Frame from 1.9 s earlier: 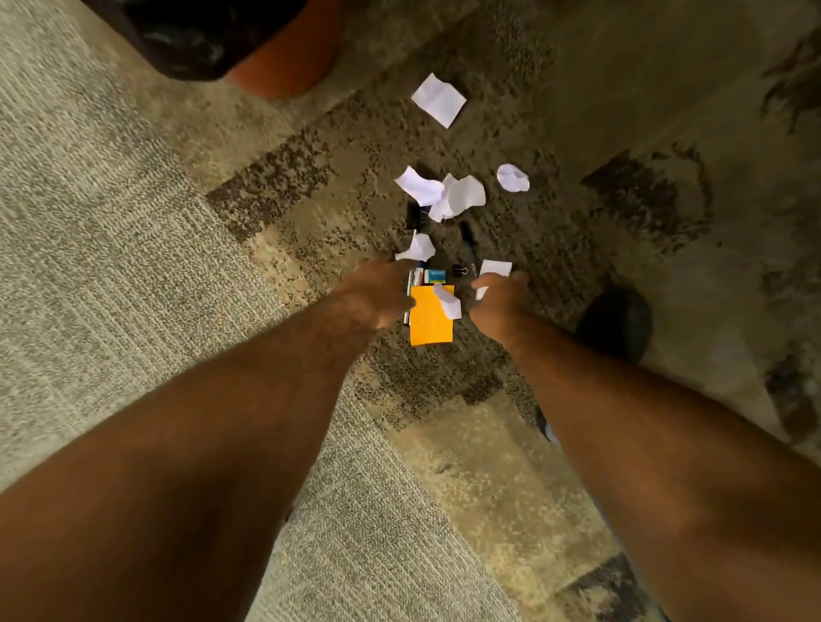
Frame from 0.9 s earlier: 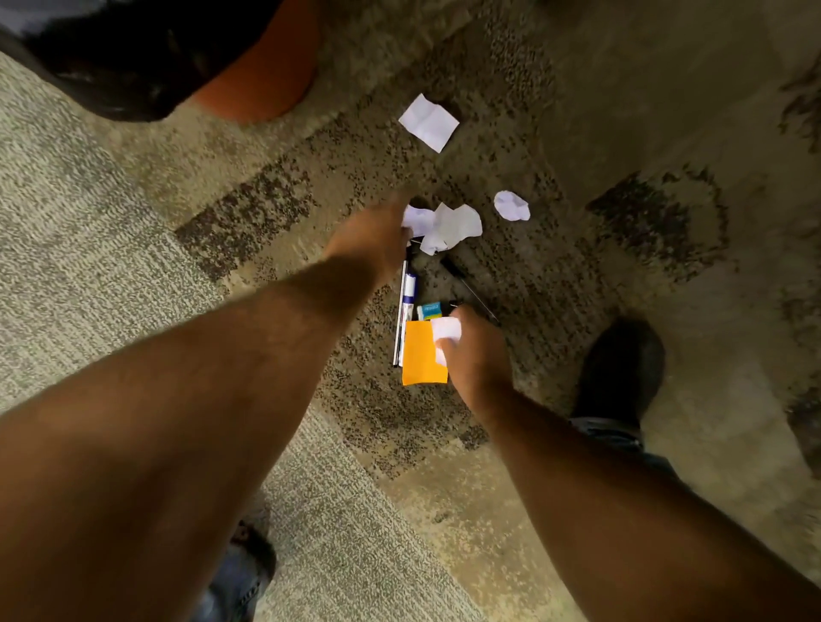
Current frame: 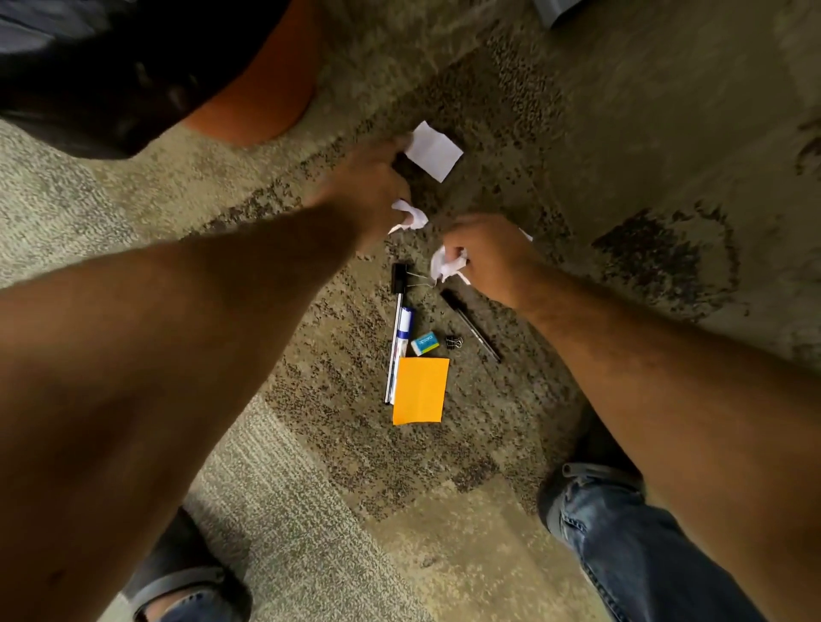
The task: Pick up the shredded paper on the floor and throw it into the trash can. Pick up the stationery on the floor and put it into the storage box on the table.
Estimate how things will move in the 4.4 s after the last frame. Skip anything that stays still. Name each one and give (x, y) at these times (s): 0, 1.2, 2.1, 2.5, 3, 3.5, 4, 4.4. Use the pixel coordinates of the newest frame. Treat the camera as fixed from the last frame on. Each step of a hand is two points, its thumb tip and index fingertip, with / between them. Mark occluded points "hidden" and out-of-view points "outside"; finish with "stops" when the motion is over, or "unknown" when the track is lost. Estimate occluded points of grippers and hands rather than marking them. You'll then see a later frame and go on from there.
square white paper scrap: (434, 151) (367, 211) outside hidden hidden hidden hidden hidden
white paper scrap: (448, 264) (474, 209) outside hidden hidden hidden hidden hidden
white marker with blue cap: (402, 344) (402, 344) (402, 344) (402, 344) (402, 344) (402, 344) (402, 344) (397, 366)
striped pencil: (393, 348) (393, 348) (393, 348) (393, 348) (393, 348) (394, 344) (396, 318) (377, 334)
black pen: (471, 324) (471, 324) (471, 324) (471, 324) (471, 324) (469, 308) (494, 318) (478, 338)
left hand: (408, 215)/(400, 210) (375, 208)/(366, 186) outside outside (380, 333)/(386, 331) (406, 310)/(388, 322) (389, 333)/(387, 324) (394, 354)/(384, 347)
right hand: (468, 264)/(460, 262) (454, 199)/(464, 177) outside outside (479, 328)/(483, 315) (470, 317)/(476, 314) (470, 332)/(471, 327) (454, 352)/(465, 341)

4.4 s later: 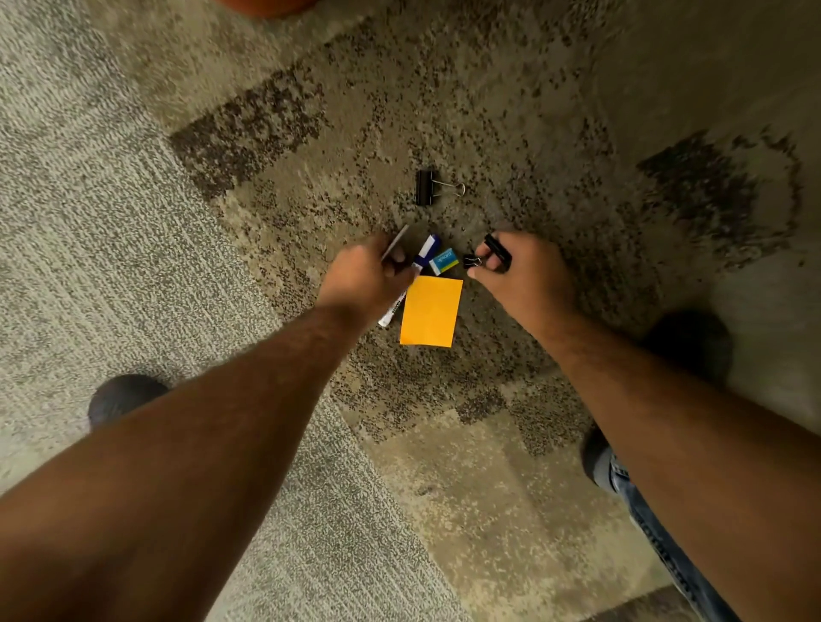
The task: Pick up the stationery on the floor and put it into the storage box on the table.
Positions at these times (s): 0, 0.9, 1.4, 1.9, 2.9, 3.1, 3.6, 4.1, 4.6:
orange sticky note pad: (431, 312) (434, 316) (410, 294) (396, 279) (399, 261) (404, 266) (420, 274) (427, 250) hidden
white marker with blue cap: (409, 280) (392, 268) (366, 283) (354, 272) (359, 251) (365, 248) (382, 251) (314, 222) hidden
striped pencil: (391, 247) (385, 273) (360, 270) (349, 261) hidden hidden hidden (289, 236) hidden
black pen: (499, 253) (462, 292) (480, 260) (519, 243) (513, 204) (520, 200) (511, 185) (637, 147) hidden
eraser in blue sleeve: (444, 262) (444, 262) (449, 258) (496, 248) (498, 210) (503, 209) (484, 197) (567, 154) hidden
small black binder clip: (472, 262) (464, 248) (464, 248) (464, 248) (459, 219) (461, 214) (459, 184) (534, 93) hidden
left hand: (408, 267)/(398, 260) (416, 289)/(407, 275) (403, 297)/(385, 290) (387, 275)/(374, 272) (391, 246)/(379, 248) (401, 253)/(380, 252) (408, 253)/(400, 237) (399, 177)/(361, 184) unknown
right hand: (471, 272)/(484, 261) (443, 317)/(459, 288) (459, 268)/(454, 249) (484, 261)/(501, 242) (470, 211)/(468, 216) (471, 210)/(474, 213) (469, 183)/(464, 183) (558, 84)/(516, 77) unknown

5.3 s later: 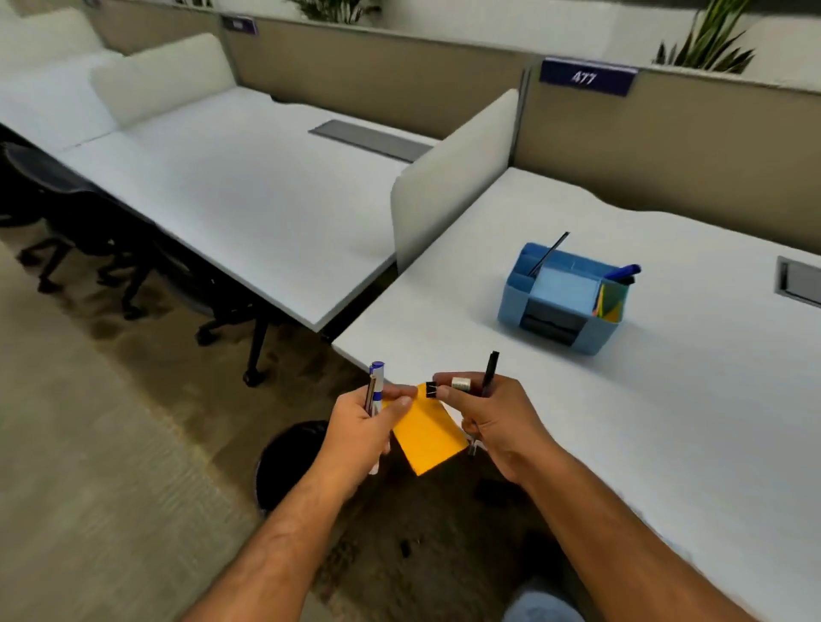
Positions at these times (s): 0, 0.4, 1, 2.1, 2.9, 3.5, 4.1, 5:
orange sticky note pad: (427, 433) (567, 314) (535, 269) (509, 258) (529, 247) (639, 247) (635, 267) (639, 233)
white marker with blue cap: (376, 410) (467, 334) (466, 304) (459, 287) (469, 275) (487, 273) (506, 287) (509, 285)
striped pencil: (368, 400) (458, 327) (458, 314) (449, 295) (460, 285) (480, 285) (496, 297) (499, 297)
black pen: (485, 391) (548, 343) (579, 332) (590, 267) (574, 237) hidden hidden hidden
eraser in blue sleeve: (462, 383) (528, 326) (567, 305) (523, 283) hidden hidden hidden hidden
small black binder clip: (431, 390) (512, 322) (502, 300) (492, 284) (504, 273) (523, 265) (540, 281) (550, 271)
left hand: (414, 393)/(418, 390) (506, 321)/(499, 322) (493, 298)/(495, 300) (485, 276)/(478, 283) (497, 265)/(492, 270) (510, 261)/(510, 265) (531, 274)/(531, 282) (535, 273)/(537, 282)
right hand: (444, 385)/(441, 376) (515, 323)/(511, 317) (570, 290)/(552, 299) (595, 236)/(579, 240) (603, 232)/(603, 237) (627, 301)/(635, 288) (620, 283)/(622, 280) (553, 276)/(556, 270)

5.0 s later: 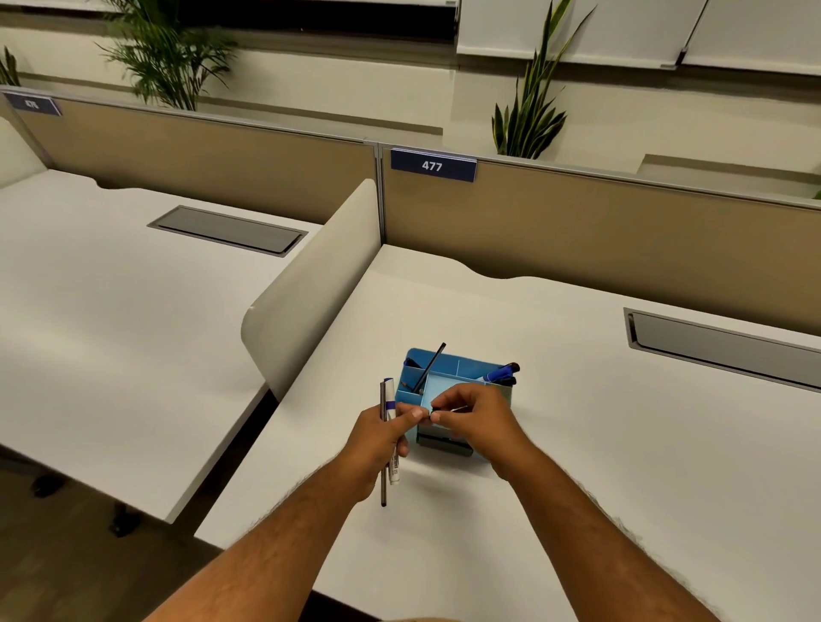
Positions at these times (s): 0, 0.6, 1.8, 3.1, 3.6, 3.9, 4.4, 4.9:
white marker with blue cap: (391, 427) (405, 451) (422, 488) (408, 465) (428, 448) (457, 415) (494, 369) (501, 369)
striped pencil: (384, 444) (400, 476) (427, 508) (410, 482) (418, 480) (423, 430) (406, 435) (425, 420)
small black binder clip: (430, 413) (474, 448) (477, 462) hidden hidden hidden hidden hidden
left hand: (416, 408)/(420, 415) (433, 439)/(423, 448) (434, 442)/(443, 459) (424, 433)/(430, 440) (441, 445)/(446, 450) (449, 415)/(454, 434) (403, 392)/(421, 396) (447, 393)/(462, 412)
right hand: (433, 417)/(436, 408) (470, 453)/(477, 425) (474, 467)/(472, 426) (474, 431)/(464, 419) (439, 417)/(439, 406) (468, 384)/(466, 381) (503, 361)/(503, 354) (436, 377)/(438, 382)

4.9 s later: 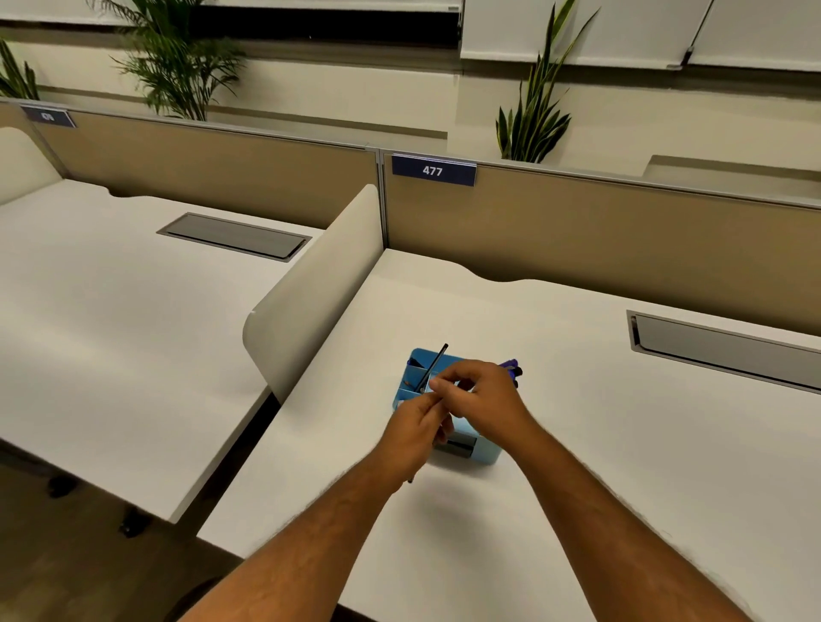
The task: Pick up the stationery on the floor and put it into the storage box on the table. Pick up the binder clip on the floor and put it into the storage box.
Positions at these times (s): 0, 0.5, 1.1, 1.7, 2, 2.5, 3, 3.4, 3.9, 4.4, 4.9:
striped pencil: (422, 423) (437, 367) stops
left hand: (443, 396)/(458, 415) (392, 381)/(396, 375) (409, 383)/(411, 380) (378, 402)/(383, 392) (332, 496)/(337, 488) outside outside outside outside outside outside
right hand: (432, 380)/(434, 385) (476, 350)/(487, 346) (447, 345)/(449, 343) (476, 364)/(479, 352) (438, 465)/(434, 454) outside outside outside outside outside outside

